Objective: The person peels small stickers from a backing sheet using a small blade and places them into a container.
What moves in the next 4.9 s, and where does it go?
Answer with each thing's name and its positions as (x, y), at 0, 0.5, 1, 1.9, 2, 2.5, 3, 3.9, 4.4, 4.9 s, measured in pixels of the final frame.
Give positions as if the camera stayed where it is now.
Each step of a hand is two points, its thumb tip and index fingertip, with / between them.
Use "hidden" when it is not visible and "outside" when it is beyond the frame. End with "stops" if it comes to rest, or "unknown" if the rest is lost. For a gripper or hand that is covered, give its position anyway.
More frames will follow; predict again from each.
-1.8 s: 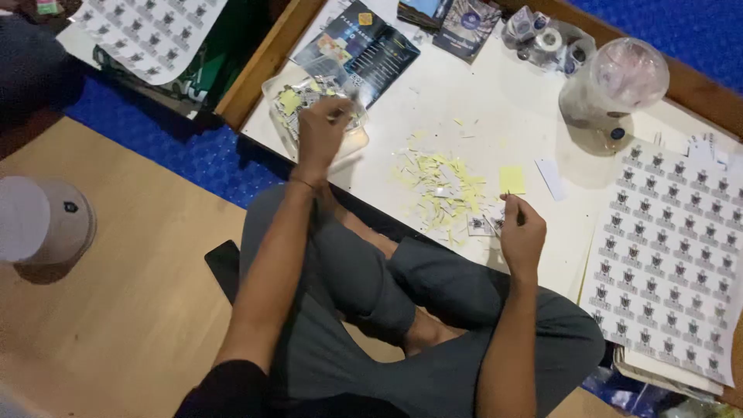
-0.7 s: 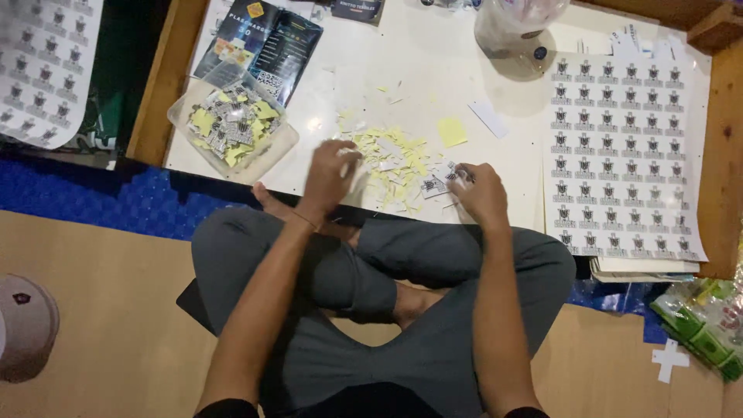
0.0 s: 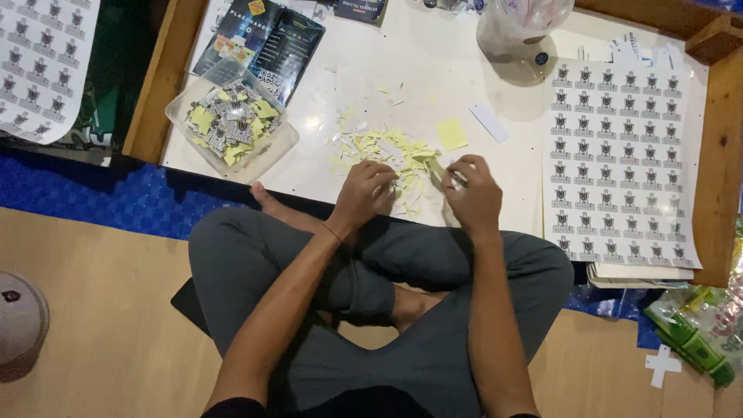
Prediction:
small black thread snips: (459, 179) (487, 171) (435, 183) (416, 187) (403, 187) (393, 180) stops
small square logo sticker with yellow backing: (437, 170) (442, 174) (396, 178) (384, 171) (378, 165) (368, 158) (349, 160) (338, 162) stops
left hand: (390, 184)/(396, 179) (383, 175)/(390, 170) (397, 186)/(400, 176) (388, 172)/(389, 161) (383, 167)/(381, 155) stops
right hand: (449, 179)/(450, 172) (463, 170)/(467, 173) (404, 178)/(411, 180) (422, 166)/(407, 171) (409, 175)/(397, 168) (398, 177)/(382, 175) (396, 176)/(382, 188) (397, 175)/(386, 184) (395, 175)/(387, 191) (401, 177)/(391, 177)

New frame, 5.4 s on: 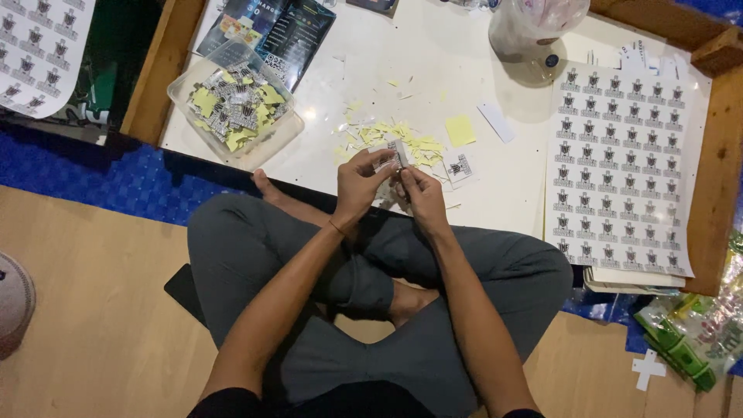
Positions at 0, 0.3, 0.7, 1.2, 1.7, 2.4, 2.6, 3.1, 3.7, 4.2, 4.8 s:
small black thread snips: (398, 172) (401, 171) (409, 171) (410, 166) (410, 166) (430, 172) (431, 174) (428, 174) (403, 170) stops
small square logo sticker with yellow backing: (391, 154) (391, 157) (399, 163) (399, 166) (400, 166) (402, 165) (401, 164) (401, 162) (389, 157) stops
left hand: (393, 163)/(388, 148) (399, 167)/(392, 146) (404, 173)/(402, 152) (405, 173)/(402, 150) (407, 175)/(402, 152) (402, 174)/(407, 162) (394, 170)/(403, 169) (391, 168)/(404, 169) (396, 165)/(394, 155) stops
right hand: (402, 171)/(393, 167) (403, 171)/(394, 167) (412, 170)/(404, 162) (411, 169)/(402, 174) (410, 165)/(403, 174) (409, 169)/(414, 166) (418, 170)/(418, 153) (405, 168)/(408, 181) (407, 171)/(392, 166) (400, 170)/(395, 156) (402, 170)/(397, 155)

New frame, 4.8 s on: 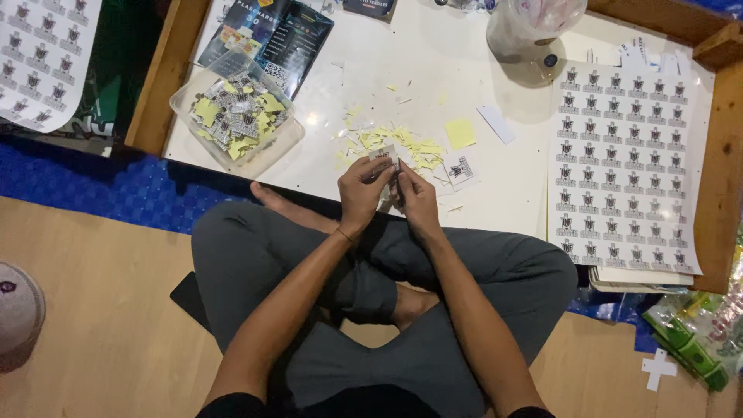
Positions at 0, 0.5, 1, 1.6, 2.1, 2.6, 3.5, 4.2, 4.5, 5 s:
small black thread snips: (398, 174) (399, 174) (404, 175) (408, 174) (425, 175) (426, 177) (399, 176) stops
small square logo sticker with yellow backing: (384, 159) (385, 159) (390, 163) (394, 167) (402, 168) (393, 150) (397, 154) (398, 156) stops
left hand: (394, 168)/(389, 157) (396, 169)/(391, 158) (400, 174)/(395, 160) (406, 178)/(403, 163) (396, 178)/(406, 163) (390, 162)/(391, 162) (392, 167)/(395, 167) (391, 167)/(395, 168) (393, 167)/(396, 169) (398, 169)/(399, 176)
right hand: (402, 174)/(396, 160) (404, 175)/(399, 163) (410, 172)/(405, 160) (412, 172)/(410, 161) (409, 168)/(413, 162) (411, 167)/(416, 153) (400, 177)/(393, 173) (400, 178)/(393, 174) (400, 179)/(394, 177) (403, 176)/(399, 190)

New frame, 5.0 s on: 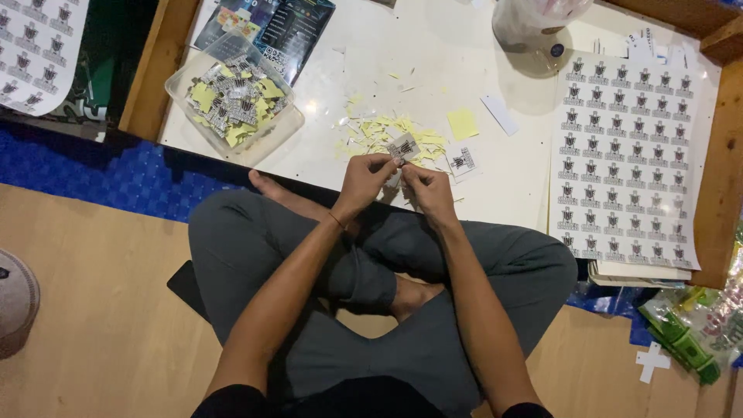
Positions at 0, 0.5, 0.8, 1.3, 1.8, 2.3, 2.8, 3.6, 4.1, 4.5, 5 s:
small black thread snips: (403, 167) (408, 171) (413, 171) (417, 173) (417, 173) (427, 173) (426, 183) (410, 178) stops
small square logo sticker with yellow backing: (404, 147) (403, 149) (403, 149) (405, 151) (405, 151) (406, 154) (403, 168) (397, 157) stops
left hand: (399, 159)/(400, 166) (400, 159)/(399, 169) (401, 159)/(400, 169) (401, 161)/(402, 169) (400, 163)/(401, 171) (402, 167)/(404, 174) (406, 175)/(406, 164) (401, 162)/(395, 164) stops
right hand: (404, 166)/(400, 181) (406, 170)/(402, 160) (407, 167)/(410, 159) (404, 167)/(403, 164) (410, 165)/(407, 161) (408, 169)/(411, 168) (416, 174)/(416, 175) (407, 172)/(399, 191) (407, 174)/(396, 172) (410, 172)/(402, 165) (410, 173)/(402, 164)

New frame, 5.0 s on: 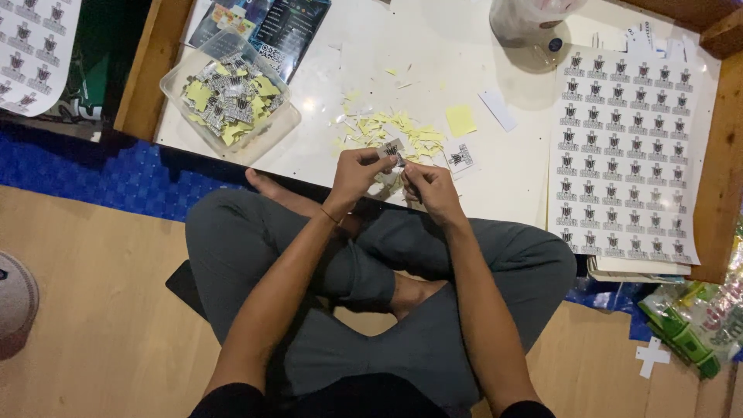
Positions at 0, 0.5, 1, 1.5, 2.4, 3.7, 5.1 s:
small black thread snips: (404, 172) (404, 170) (404, 173) (404, 174) (404, 175) (416, 171) (423, 160)
left hand: (395, 157)/(391, 160) (395, 155)/(390, 137) (392, 151)/(387, 136) (393, 153)/(388, 139) (388, 148)/(385, 139) (395, 154)/(392, 147) (397, 160)/(395, 158)
right hand: (408, 170)/(400, 161) (410, 168)/(401, 159) (407, 165)/(397, 175) (407, 163)/(402, 181) (404, 166)/(402, 184) (406, 162)/(400, 178) (407, 156)/(406, 161)

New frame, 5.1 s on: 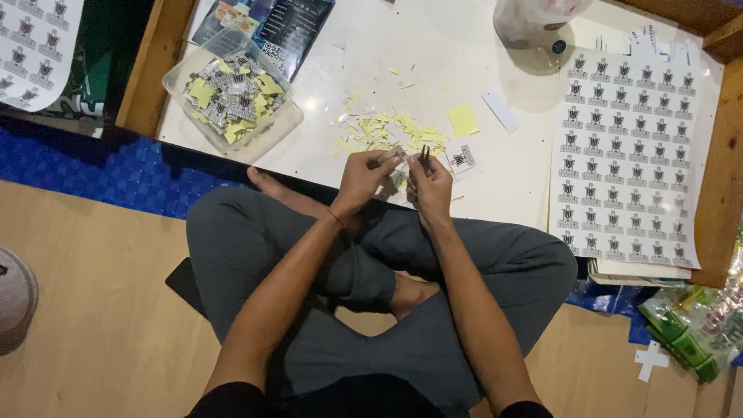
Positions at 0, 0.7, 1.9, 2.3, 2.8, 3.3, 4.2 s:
small black thread snips: (425, 160) (403, 167) (401, 165) (401, 165) (403, 169) (424, 168) (406, 168)
left hand: (399, 159)/(397, 157) (390, 147)/(390, 159) (387, 151)/(391, 164) (389, 152)/(390, 165) (386, 150)/(388, 162) (399, 156)/(396, 167) (395, 152)/(394, 154)
right hand: (409, 156)/(408, 160) (407, 157)/(402, 184) (405, 157)/(399, 183) (403, 156)/(401, 189) (405, 159)/(395, 176) (407, 163)/(409, 169) (408, 159)/(398, 174)

